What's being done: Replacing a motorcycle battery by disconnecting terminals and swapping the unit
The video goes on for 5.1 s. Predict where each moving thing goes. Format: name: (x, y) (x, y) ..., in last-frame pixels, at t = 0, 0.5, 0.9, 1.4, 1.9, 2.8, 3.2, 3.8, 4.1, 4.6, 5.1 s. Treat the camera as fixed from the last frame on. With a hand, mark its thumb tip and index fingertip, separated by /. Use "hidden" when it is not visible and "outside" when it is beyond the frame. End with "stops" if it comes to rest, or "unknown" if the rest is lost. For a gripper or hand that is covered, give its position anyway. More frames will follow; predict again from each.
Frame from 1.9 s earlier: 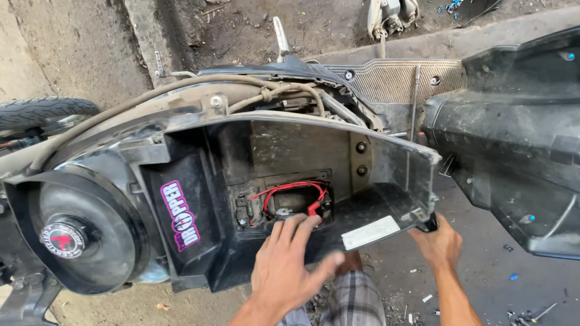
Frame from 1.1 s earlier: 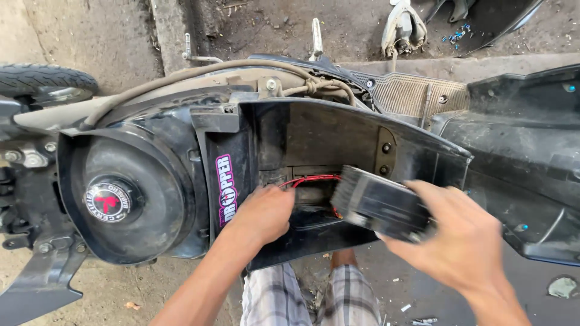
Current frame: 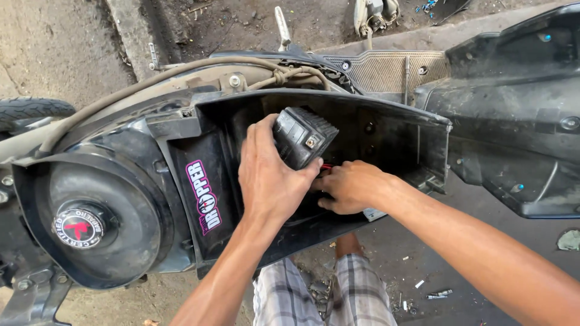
black motorcycle battery: (303, 137) (308, 150) (318, 164) (321, 164) (332, 167) (304, 183) (305, 190) (303, 192) (304, 189) (310, 189) (310, 189)
red battery cable with terminal boot: (326, 168) (334, 171) (340, 172) hidden hidden hidden (313, 174) stops
short screwdriver with brownish handle: hidden hidden hidden hidden hidden hidden hidden hidden hidden (325, 185) (345, 177)
left hand: (316, 163)/(277, 117) (326, 163)/(282, 130) (329, 185)/(298, 146) (333, 186)/(304, 146) (338, 195)/(317, 149) (274, 215)/(267, 174) (289, 212)/(270, 180) (284, 200)/(273, 184) (283, 202)/(282, 191) (287, 203)/(293, 199) (290, 211)/(288, 211)
right hand: (320, 204)/(311, 190) (313, 214)/(310, 209) (331, 208)/(336, 205) (352, 196)/(351, 184) (344, 196)/(317, 131) (320, 205)/(309, 161) (325, 210)/(316, 176) (317, 215)/(317, 175) (330, 195)/(324, 169) (331, 194)/(318, 173) (356, 193)/(341, 169)

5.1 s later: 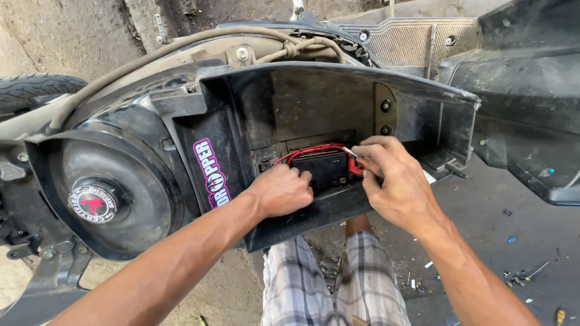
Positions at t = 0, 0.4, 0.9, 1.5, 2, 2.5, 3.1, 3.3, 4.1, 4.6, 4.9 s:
short screwdriver with brownish handle: (359, 158) (355, 158) (354, 161) (353, 160) (305, 136) (321, 152) (326, 133) (324, 134) (317, 139) stops
left hand: (301, 192)/(299, 192) (300, 188)/(300, 190) (302, 190)/(308, 185) (306, 189)/(301, 184) (287, 158)/(288, 139) (305, 170)/(307, 154) (306, 140)/(310, 137) (302, 141)/(305, 139) (291, 139)/(304, 145) (305, 149)/(305, 144) (300, 151)/(302, 145)
right hand: (369, 175)/(354, 150) (360, 171)/(353, 150) (352, 169)/(351, 152) (356, 170)/(354, 144) (327, 157)/(332, 157) (302, 192)/(316, 177) (308, 195)/(319, 182) (306, 192)/(315, 180) (305, 198)/(311, 185) stops

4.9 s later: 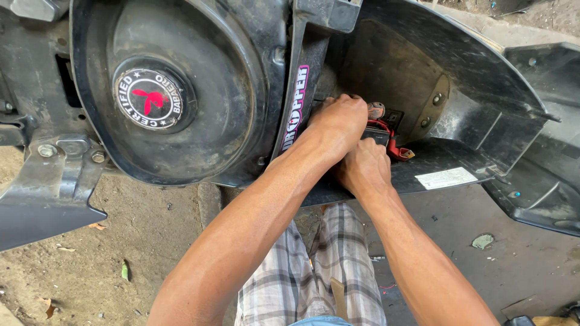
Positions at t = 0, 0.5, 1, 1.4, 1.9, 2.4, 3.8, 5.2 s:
short screwdriver with brownish handle: (374, 110) (375, 110) (375, 112) (376, 112) (374, 113) (372, 112) (361, 132) (356, 127)
left hand: (351, 115)/(350, 109) (353, 108)/(349, 111) (348, 102)/(352, 112) (350, 102)/(354, 114) (348, 104)/(352, 116) (346, 116)/(349, 119) (340, 143)/(342, 138) (343, 149)/(338, 137)
right hand: (349, 165)/(351, 158) (347, 159)/(350, 149) (348, 162)/(351, 152) (344, 157)/(351, 146) (348, 161)/(348, 151) (342, 157)/(354, 148) (372, 156)/(371, 151) (349, 156)/(344, 147)

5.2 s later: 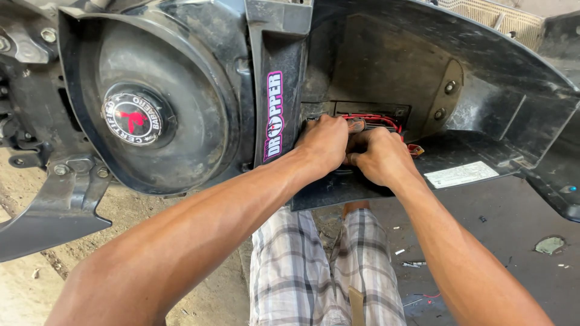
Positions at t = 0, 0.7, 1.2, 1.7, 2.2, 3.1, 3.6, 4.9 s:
short screwdriver with brownish handle: (354, 126) (357, 124) (358, 124) (360, 124) (365, 130) (363, 154) (355, 164) (345, 172)
left hand: (342, 150)/(337, 137) (335, 132)/(338, 137) (337, 129)/(340, 136) (339, 132)/(342, 137) (347, 135)/(346, 137) (347, 129)/(355, 135) (350, 127)/(359, 136) (341, 147)/(349, 140)
right hand: (347, 156)/(343, 147) (349, 151)/(357, 146) (345, 154)/(352, 148) (350, 150)/(361, 148) (368, 132)/(367, 118) (364, 161)/(362, 144) (355, 175)/(347, 161) (337, 186)/(343, 161)

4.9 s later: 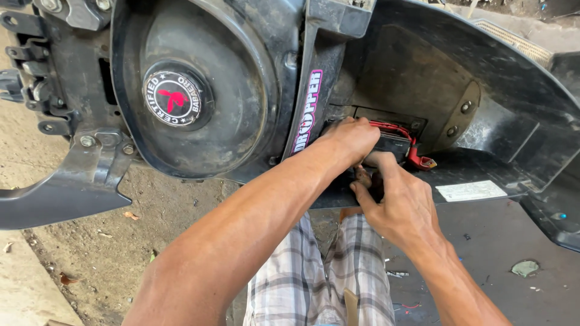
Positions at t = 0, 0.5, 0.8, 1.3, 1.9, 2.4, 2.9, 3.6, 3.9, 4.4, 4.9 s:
left hand: (359, 152)/(367, 146) (355, 163)/(364, 160) (360, 154)/(370, 157) (367, 154)/(370, 161) (366, 155)/(373, 160) (375, 149)/(380, 153) (370, 151)/(376, 152) (377, 149)/(379, 152) (386, 139)/(387, 147) (377, 143)/(382, 152) (380, 150)/(388, 151)
right hand: (358, 190)/(367, 165) (368, 188)/(360, 178) (359, 194)/(365, 173) (358, 183)/(372, 179) (365, 184)/(371, 174) (349, 189)/(366, 172) (361, 180)/(366, 171) (360, 175)/(387, 192) (354, 181)/(368, 170) (363, 174)/(392, 193) (363, 186)/(382, 193)

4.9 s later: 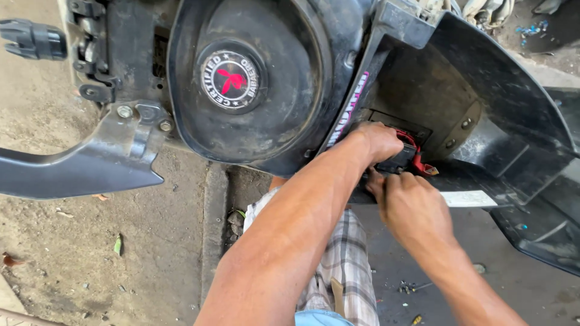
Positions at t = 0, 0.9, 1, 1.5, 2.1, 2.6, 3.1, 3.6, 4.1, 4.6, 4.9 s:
left hand: (382, 151)/(389, 153) (394, 142)/(389, 151) (391, 142)/(388, 150) (393, 155)/(384, 153) (378, 158)/(384, 154) (375, 162)/(379, 157) (368, 158)/(380, 156) (372, 157)/(382, 156) (396, 145)/(389, 152) (335, 73)/(347, 39) (290, 49)/(295, 25)
right hand: (376, 182)/(393, 191) (369, 183)/(386, 177) (376, 179)/(381, 173) (373, 178)/(391, 180) (373, 178)/(395, 185) (382, 176)/(403, 190) (378, 188)/(388, 178) (373, 192)/(384, 176) (372, 184)/(389, 176) (385, 176)/(386, 174) (369, 173)/(385, 158)

